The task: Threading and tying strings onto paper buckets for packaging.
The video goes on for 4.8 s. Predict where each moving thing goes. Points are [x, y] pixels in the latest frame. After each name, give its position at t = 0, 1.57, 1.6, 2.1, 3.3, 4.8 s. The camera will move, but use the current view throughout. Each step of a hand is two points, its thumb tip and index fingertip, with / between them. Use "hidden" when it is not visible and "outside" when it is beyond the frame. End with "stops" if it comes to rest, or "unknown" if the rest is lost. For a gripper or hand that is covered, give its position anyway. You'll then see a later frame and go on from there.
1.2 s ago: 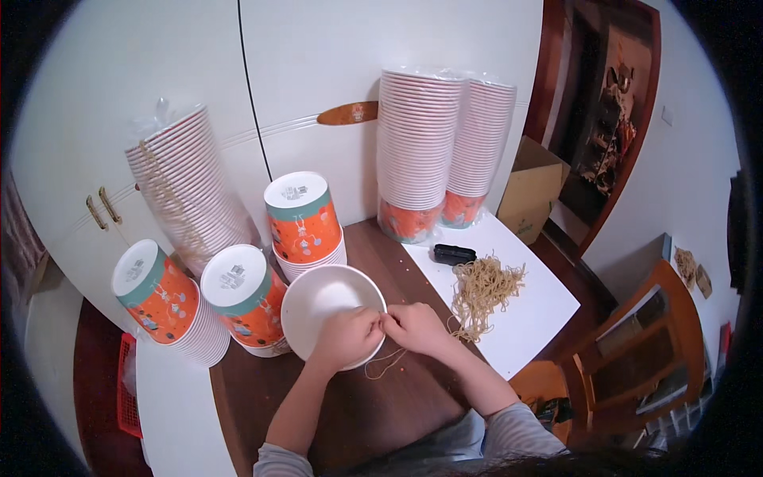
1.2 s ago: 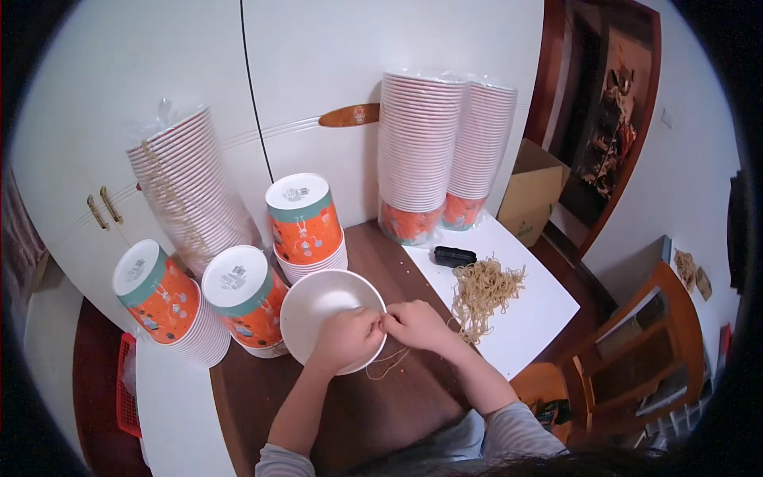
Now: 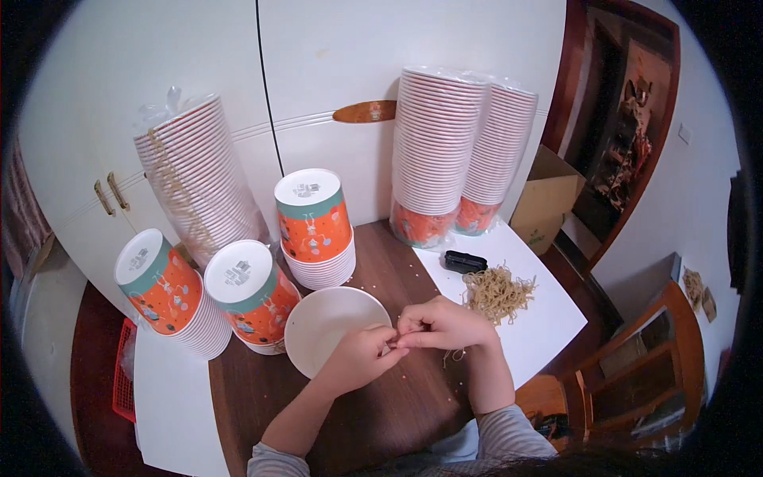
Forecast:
piece of jute string: [397, 341] [376, 338] [376, 338] [377, 335] stops
left hand: [403, 347]/[395, 344] [371, 331]/[362, 327] [371, 331]/[362, 328] [373, 329]/[360, 324] [367, 335]/[369, 331] [368, 337]/[371, 322]
right hand: [402, 345]/[409, 336] [384, 344]/[384, 336] [382, 343]/[384, 335] [376, 336]/[384, 323] [382, 332]/[381, 323] [386, 332]/[386, 329]

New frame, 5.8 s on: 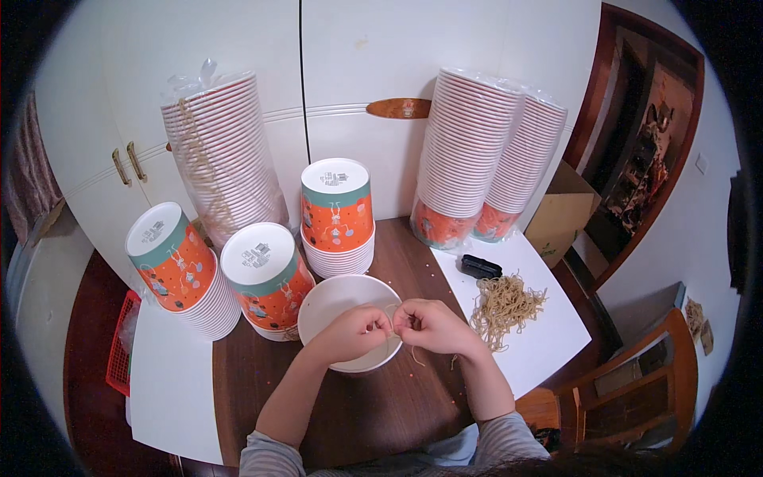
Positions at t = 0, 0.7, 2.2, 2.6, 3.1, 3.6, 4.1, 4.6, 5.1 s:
orange and white paper bucket: [343, 316] [345, 316] [344, 317] [343, 317] [341, 317] [344, 323] [360, 339] stops
piece of jute string: [392, 328] [401, 326] [401, 320] [402, 321] [393, 332] [406, 358] [390, 398] [387, 408] [391, 424]
left hand: [384, 335]/[384, 333] [389, 330]/[390, 334] [388, 318]/[387, 315] [384, 312]/[384, 311] [385, 314]/[381, 312] [391, 346]/[389, 341] [378, 417]/[377, 410] [387, 425]/[385, 420] [391, 404]/[394, 400]
right hand: [402, 330]/[400, 328] [405, 335]/[401, 320] [410, 318]/[410, 315] [412, 322]/[412, 318] [404, 333]/[406, 332] [415, 370]/[416, 363] [395, 419]/[390, 410] [388, 429]/[384, 427] [391, 451]/[390, 447]

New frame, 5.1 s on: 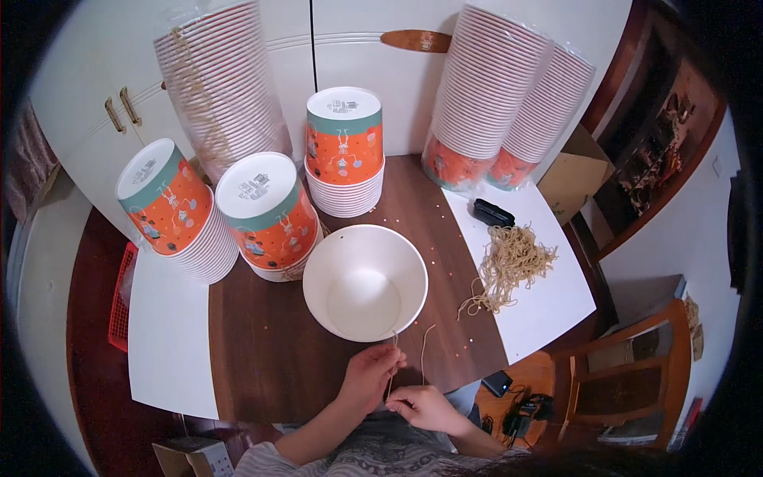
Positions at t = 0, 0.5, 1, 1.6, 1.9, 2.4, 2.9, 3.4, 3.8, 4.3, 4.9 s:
orange and white paper bucket: [365, 283] [363, 279] [354, 281] [353, 281] [355, 282] [354, 280] [360, 279] [396, 249] stops
piece of jute string: [391, 376] [388, 392] [377, 389] [376, 392] [406, 380] [465, 363] [462, 369] [456, 280] [443, 288] [441, 286] [422, 253]
left hand: [393, 354]/[396, 350] [382, 337]/[386, 333] [370, 343]/[375, 338] [363, 340]/[367, 339] [359, 349]/[362, 348] [352, 358]/[352, 351] [337, 238]/[331, 230] [370, 241]/[368, 240] [377, 246]/[381, 242] [378, 258]/[386, 242] [381, 261]/[390, 247]
right hand: [389, 406]/[388, 401] [388, 428]/[384, 424] [385, 428]/[380, 424] [387, 429]/[383, 424] [450, 412]/[441, 402] [575, 380]/[580, 378] [610, 331]/[591, 331] [452, 246]/[437, 241] [423, 243]/[414, 231] [428, 245]/[422, 236] [431, 254]/[430, 247]

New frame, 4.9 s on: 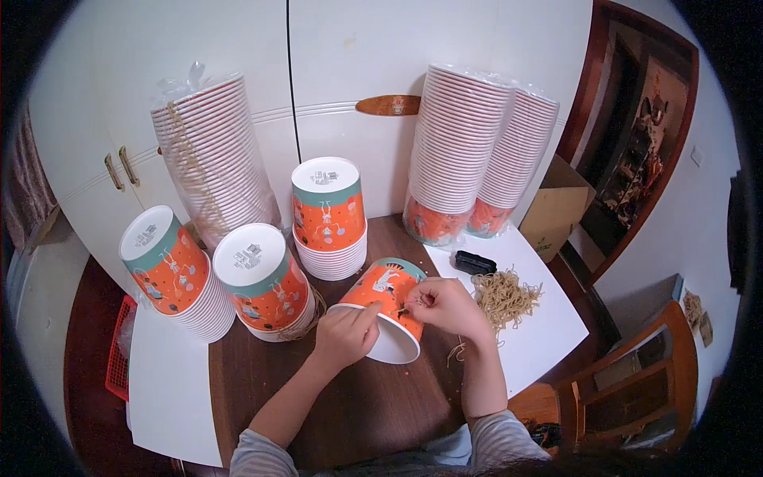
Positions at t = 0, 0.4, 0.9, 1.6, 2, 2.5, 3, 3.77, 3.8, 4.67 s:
orange and white paper bucket: [383, 310] [384, 310] [385, 310] [384, 310] [383, 309] [374, 310] [366, 309] [368, 370] [368, 370] [376, 374]
piece of jute string: [405, 309] [404, 312] [404, 309] [402, 310] [396, 313] [399, 315] [363, 309] [368, 318] [368, 317] [387, 320]
left hand: [369, 319]/[376, 306] [371, 320]/[377, 305] [373, 320]/[379, 305] [383, 324]/[383, 307] [388, 324]/[382, 304] [367, 313]/[365, 299] [363, 312]/[360, 293] [355, 325]/[344, 327] [357, 323]/[348, 326] [365, 320]/[367, 308]
right hand: [414, 310]/[412, 303] [414, 313]/[415, 308] [411, 308]/[413, 304] [410, 308]/[414, 304] [403, 314]/[407, 310] [399, 334]/[406, 307] [395, 317]/[404, 298] [387, 325]/[387, 310] [387, 323]/[384, 309] [374, 303]/[362, 306]

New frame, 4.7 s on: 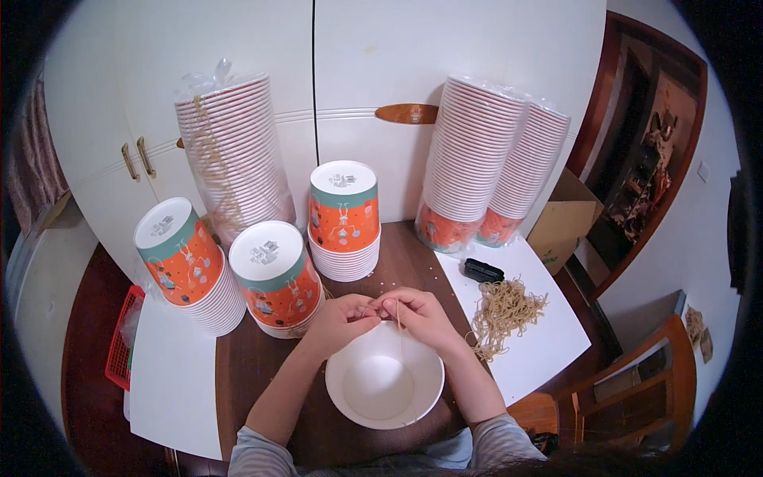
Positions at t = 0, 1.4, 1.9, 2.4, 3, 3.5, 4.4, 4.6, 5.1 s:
piece of jute string: [398, 321] [375, 352] [377, 352] [382, 349] [375, 335] [372, 319] [369, 329] stops
left hand: [376, 320]/[378, 309] [370, 320]/[366, 318] [368, 322]/[366, 317] [371, 324]/[366, 320] [366, 325]/[366, 322] [362, 319]/[362, 316] [368, 319]/[364, 312] [364, 317]/[361, 307] [358, 318]/[360, 303]
right hand: [386, 303]/[375, 306] [384, 335]/[380, 330] [379, 324]/[378, 309] [380, 327]/[387, 322] [386, 326]/[378, 320] [374, 330]/[375, 320] [371, 329]/[375, 306] [374, 325]/[376, 309] [373, 329]/[371, 320]

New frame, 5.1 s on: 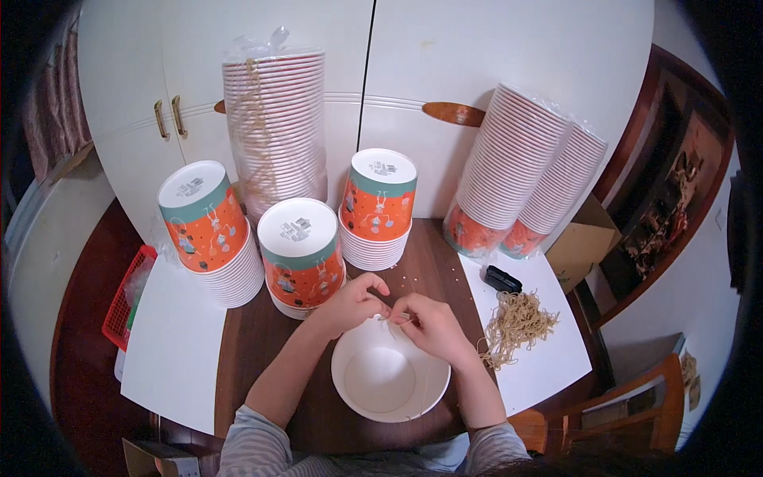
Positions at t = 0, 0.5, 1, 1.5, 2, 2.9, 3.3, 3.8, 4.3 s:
left hand: [382, 308]/[385, 294] [388, 321]/[381, 318] [386, 317]/[377, 316] [384, 314]/[381, 313] [386, 317]/[385, 310] [382, 321]/[380, 318] [388, 321]/[383, 318] stops
right hand: [397, 321]/[397, 312] [397, 312]/[406, 298] stops

